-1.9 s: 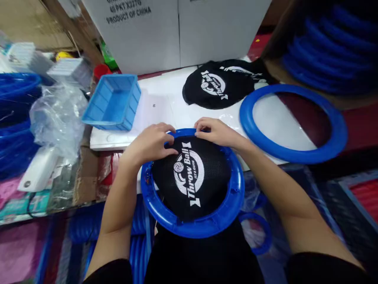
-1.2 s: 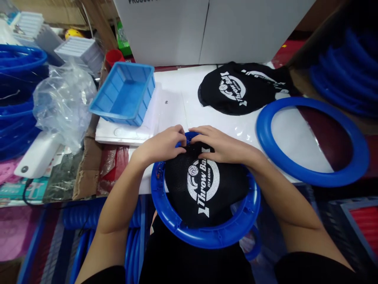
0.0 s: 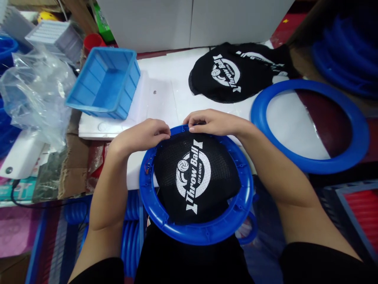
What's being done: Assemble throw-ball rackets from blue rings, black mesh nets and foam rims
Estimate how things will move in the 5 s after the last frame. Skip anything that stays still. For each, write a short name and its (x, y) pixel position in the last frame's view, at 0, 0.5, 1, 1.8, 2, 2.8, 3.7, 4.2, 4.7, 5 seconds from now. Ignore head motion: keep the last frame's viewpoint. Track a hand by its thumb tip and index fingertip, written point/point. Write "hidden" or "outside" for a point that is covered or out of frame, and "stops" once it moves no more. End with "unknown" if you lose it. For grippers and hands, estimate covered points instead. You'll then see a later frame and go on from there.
blue plastic racket ring: (197, 185) (196, 184) (197, 185) (195, 185) (194, 185) (193, 184) (191, 174) (191, 174) (198, 176) (195, 176)
black Throw Ball mesh net: (194, 175) (194, 176) (195, 175) (191, 175) (191, 175) (190, 174) (188, 163) (187, 164) (193, 166) (191, 166)
left hand: (168, 136)/(169, 141) (169, 137)/(167, 140) (170, 136)/(168, 141) (176, 133)/(174, 136) (178, 134)/(175, 136) (174, 135)/(173, 136) (179, 129)/(182, 123) (181, 124)/(180, 125) (174, 130)/(168, 129) (186, 137)/(193, 129)
right hand: (190, 131)/(193, 133) (190, 130)/(192, 133) (180, 134)/(181, 136) (180, 131)/(176, 132) (181, 132)/(177, 134) (181, 132)/(178, 133) (201, 130)/(202, 127) (188, 122)/(185, 122) (207, 142)/(205, 138) (198, 134)/(197, 136)

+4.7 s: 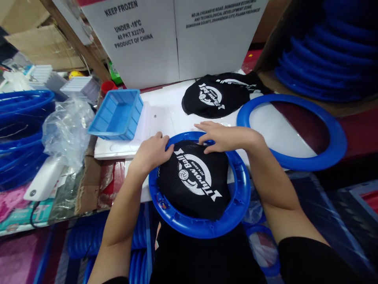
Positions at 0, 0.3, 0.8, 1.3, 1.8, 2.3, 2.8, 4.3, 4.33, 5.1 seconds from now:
blue plastic racket ring: (200, 185) (196, 184) (195, 185) (196, 184) (195, 184) (194, 183) (196, 181) (194, 180) (193, 180) (198, 169)
black Throw Ball mesh net: (194, 175) (192, 176) (190, 174) (190, 173) (190, 173) (189, 173) (191, 172) (188, 170) (188, 170) (192, 166)
left hand: (173, 144)/(169, 145) (185, 150)/(190, 143) (177, 140)/(178, 142) (177, 140)/(178, 139) (184, 138)/(184, 141) (181, 138)/(181, 140) (179, 144)/(179, 139) (179, 137)/(179, 137) (178, 137)/(179, 137) (170, 140)/(166, 136)
right hand: (204, 153)/(201, 149) (194, 146)/(194, 148) (192, 139)/(192, 141) (193, 136)/(195, 140) (187, 136)/(186, 138) (187, 136)/(185, 137) (193, 149)/(188, 144) (184, 134)/(180, 135) (184, 134)/(180, 135) (196, 153)/(197, 146)

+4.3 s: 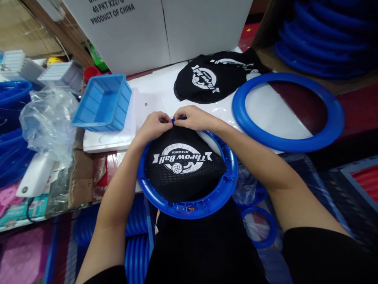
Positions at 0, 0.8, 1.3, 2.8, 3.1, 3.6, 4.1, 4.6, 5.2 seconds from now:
blue plastic racket ring: (188, 169) (192, 158) stops
black Throw Ball mesh net: (182, 159) (186, 155) (187, 157) (188, 153) stops
left hand: (171, 126)/(172, 126) (163, 129)/(158, 125) (170, 132)/(171, 131) (172, 120)/(172, 123) (171, 121)/(172, 123) (171, 121)/(174, 118) (171, 118)/(173, 115) (171, 119)/(172, 116) (170, 120)/(173, 120)
right hand: (176, 122)/(173, 124) (189, 141)/(191, 134) (202, 136)/(206, 134) (211, 122)/(218, 121) (213, 126)/(220, 123) (212, 127)/(216, 125) (213, 126)/(218, 123) (214, 127)/(220, 124) (211, 127)/(217, 124)

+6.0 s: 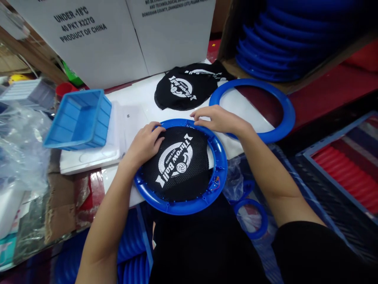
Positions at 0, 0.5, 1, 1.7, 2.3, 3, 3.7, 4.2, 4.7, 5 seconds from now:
blue plastic racket ring: (181, 166) (182, 168) (182, 175) (182, 173) (183, 173) (183, 174) (179, 170) (176, 177) (191, 171) (191, 171)
black Throw Ball mesh net: (176, 161) (176, 162) (177, 168) (176, 166) (176, 167) (176, 167) (173, 164) (174, 172) (188, 166) (188, 165)
left hand: (162, 138)/(166, 131) (167, 141)/(166, 135) (164, 134)/(168, 135) (165, 131)/(166, 130) (172, 137)/(174, 132) (170, 130)/(172, 132) (167, 134)/(164, 129) (160, 149)/(161, 136) (153, 140)/(159, 141) (157, 145)/(159, 139)
right hand: (195, 124)/(196, 126) (182, 139)/(179, 137) (187, 129)/(189, 131) (187, 129)/(188, 131) (181, 131)/(180, 132) (180, 127)/(181, 131) (196, 149)/(203, 152) (198, 170)/(200, 166) (203, 147)/(208, 147) (206, 146)/(208, 150)

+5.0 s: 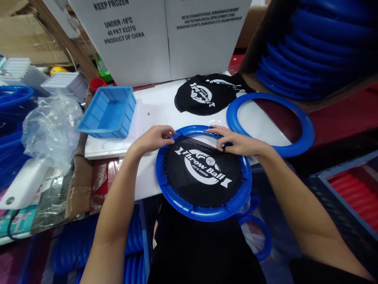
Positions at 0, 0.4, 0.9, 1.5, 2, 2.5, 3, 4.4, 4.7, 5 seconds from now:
blue plastic racket ring: (204, 173) (204, 173) (204, 173) (204, 172) (203, 172) (202, 171) (210, 180) (206, 176) (203, 177) (202, 176)
black Throw Ball mesh net: (202, 166) (202, 167) (202, 167) (202, 167) (201, 166) (201, 167) (209, 174) (205, 171) stops
left hand: (174, 142)/(176, 138) (173, 143)/(175, 139) (172, 141)/(173, 138) (170, 142)/(174, 142) (169, 142)/(174, 141) (194, 144)/(197, 140) (190, 144)/(188, 145) (189, 137)/(187, 134) stops
right hand: (221, 150)/(223, 155) (220, 150)/(223, 154) (221, 150)/(223, 154) (220, 150)/(223, 154) (218, 151)/(222, 152) (215, 151)/(218, 148) (224, 143)/(223, 145) (217, 135)/(218, 137) stops

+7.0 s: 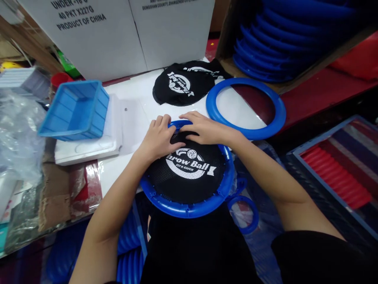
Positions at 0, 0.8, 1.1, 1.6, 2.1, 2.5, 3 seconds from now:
left hand: (182, 144)/(175, 134) (170, 127)/(172, 128) (170, 128)/(173, 124) (171, 127)/(173, 123) (177, 125)/(178, 126) (176, 124)/(176, 125) (183, 157)/(179, 140)
right hand: (187, 136)/(180, 134) (186, 125)/(188, 126) (187, 126)/(188, 127) (185, 123)/(183, 124) (181, 124)/(181, 125) (180, 122)/(178, 123) (180, 120)/(177, 121)

